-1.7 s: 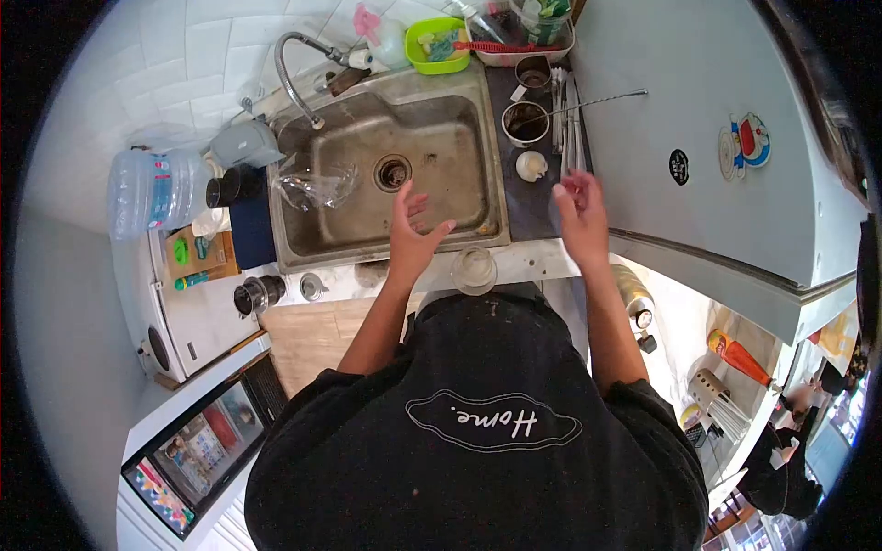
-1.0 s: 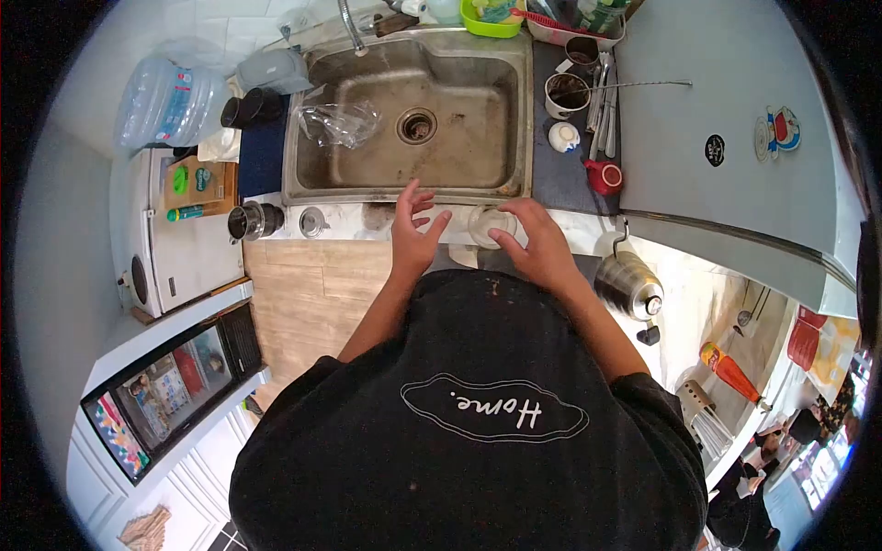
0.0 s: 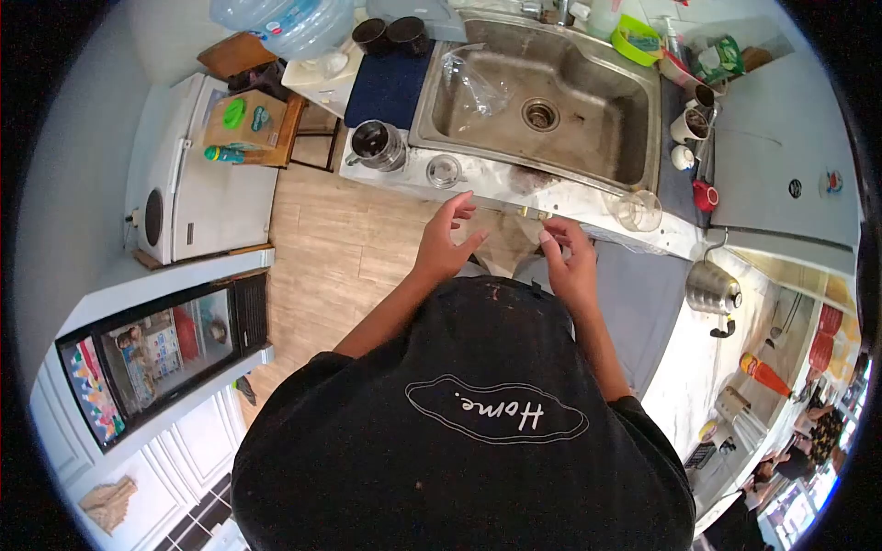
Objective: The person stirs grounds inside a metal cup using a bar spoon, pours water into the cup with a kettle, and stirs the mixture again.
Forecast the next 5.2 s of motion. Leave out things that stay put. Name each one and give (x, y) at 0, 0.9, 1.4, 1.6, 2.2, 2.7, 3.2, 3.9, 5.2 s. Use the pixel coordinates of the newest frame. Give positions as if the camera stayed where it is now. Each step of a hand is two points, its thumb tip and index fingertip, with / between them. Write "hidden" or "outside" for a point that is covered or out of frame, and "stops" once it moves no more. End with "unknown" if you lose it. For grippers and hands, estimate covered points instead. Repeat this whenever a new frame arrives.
steel gooseneck kettle: (712, 288) (712, 288) (709, 288) (709, 289) (704, 285) (590, 241) (513, 182) (468, 156) (438, 196)
left hand: (486, 234)/(470, 193) (672, 301)/(680, 266) (679, 306)/(688, 273) (678, 305)/(686, 272) (626, 296)/(630, 257) (469, 278)/(455, 239) (389, 246)/(372, 221) (345, 183)/(333, 159) (348, 165)/(350, 154)
right hand: (544, 236)/(548, 224) (739, 323)/(741, 321) (731, 312)/(721, 326) (731, 314)/(721, 327) (743, 306)/(735, 330) (651, 243)/(650, 276) (554, 146)/(566, 188) (483, 116)/(494, 141) (451, 172)/(460, 205)

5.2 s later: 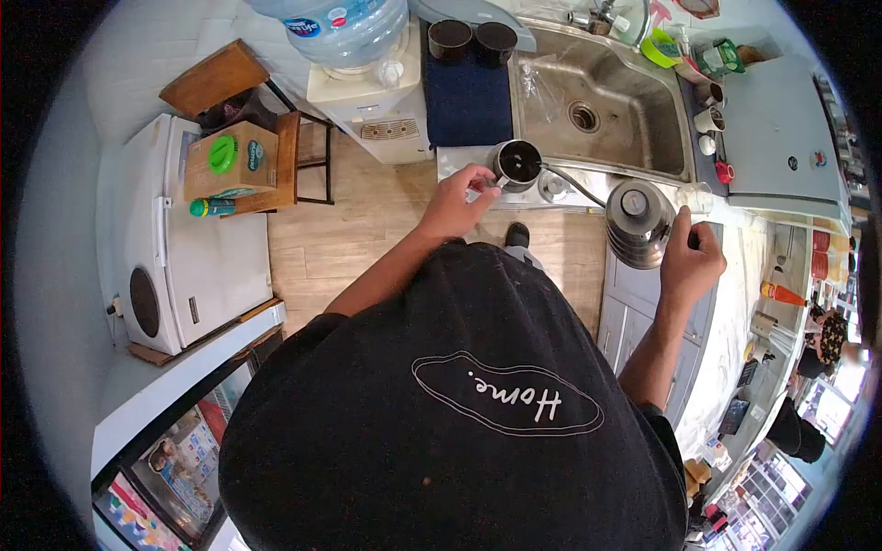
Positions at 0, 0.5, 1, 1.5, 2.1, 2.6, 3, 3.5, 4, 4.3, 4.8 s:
left hand: (498, 193)/(490, 178) (500, 197)/(493, 181) (497, 200)/(492, 182) (494, 199)/(490, 181) (492, 203)/(485, 186) (489, 205)/(485, 188) (494, 204)/(490, 186) (492, 203)/(488, 185) (492, 202)/(484, 184) (487, 202)/(484, 184) (484, 206)/(479, 189)
right hand: (682, 209)/(683, 234) (682, 209)/(683, 235) (689, 218)/(691, 241) (682, 211)/(683, 237) (688, 221)/(689, 250) (695, 211)/(697, 240) (690, 212)/(692, 239) (702, 205)/(704, 240) (694, 202)/(696, 237) (696, 212)/(698, 244) (688, 204)/(690, 238)

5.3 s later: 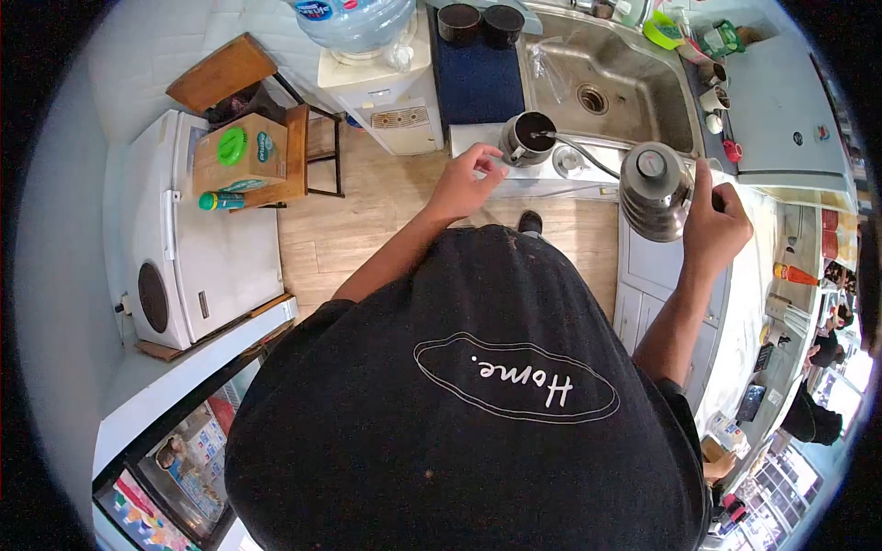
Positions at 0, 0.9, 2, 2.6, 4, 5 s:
steel gooseneck kettle: (656, 191) (661, 193) (628, 195) (628, 164) (621, 152) (621, 152)
left hand: (505, 172)/(498, 157) (505, 177)/(495, 161) (501, 184)/(494, 172) (505, 196)/(499, 184) (557, 206)/(551, 194) (715, 142)/(710, 127)
right hand: (699, 162)/(705, 197) (699, 165)/(706, 198) (682, 196)/(671, 220) (669, 179)/(656, 198) (703, 179)/(704, 179) (745, 100)/(741, 107)

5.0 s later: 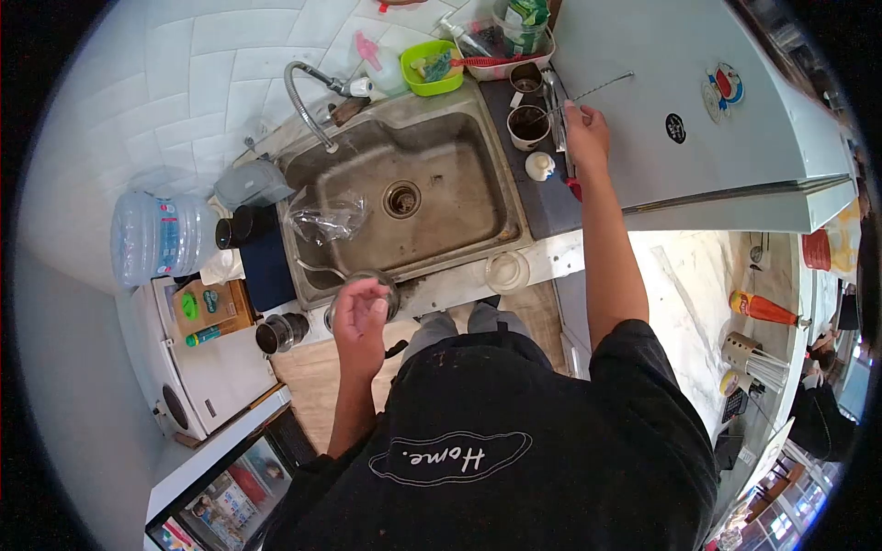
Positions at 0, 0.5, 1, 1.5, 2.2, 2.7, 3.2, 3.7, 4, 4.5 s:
long twisted bar spoon: (579, 98) (578, 105) (586, 140) (593, 159) (382, 302) (297, 374) (272, 373) stops
white paper cup of coffee grounds: (528, 127) (528, 127) (530, 128) (524, 132) (291, 295) (216, 387) (248, 351) (259, 342) (242, 356) (242, 356)
left hand: (382, 302)/(374, 283) (451, 240)/(441, 219) (534, 151)/(523, 104) (530, 155)/(520, 107) (320, 322)/(255, 281) (233, 393)/(203, 374) (262, 352)/(239, 342) (276, 348)/(248, 331) (267, 367)/(232, 353) (269, 370)/(264, 356)
right hand: (567, 103)/(581, 111) (567, 103)/(564, 106) (578, 136)/(573, 137) (581, 154)/(573, 151) (421, 317)/(404, 289) (312, 395)/(306, 381) (272, 377)/(274, 368) (265, 367)/(267, 362) (268, 368)/(268, 364) (265, 371)/(263, 369)

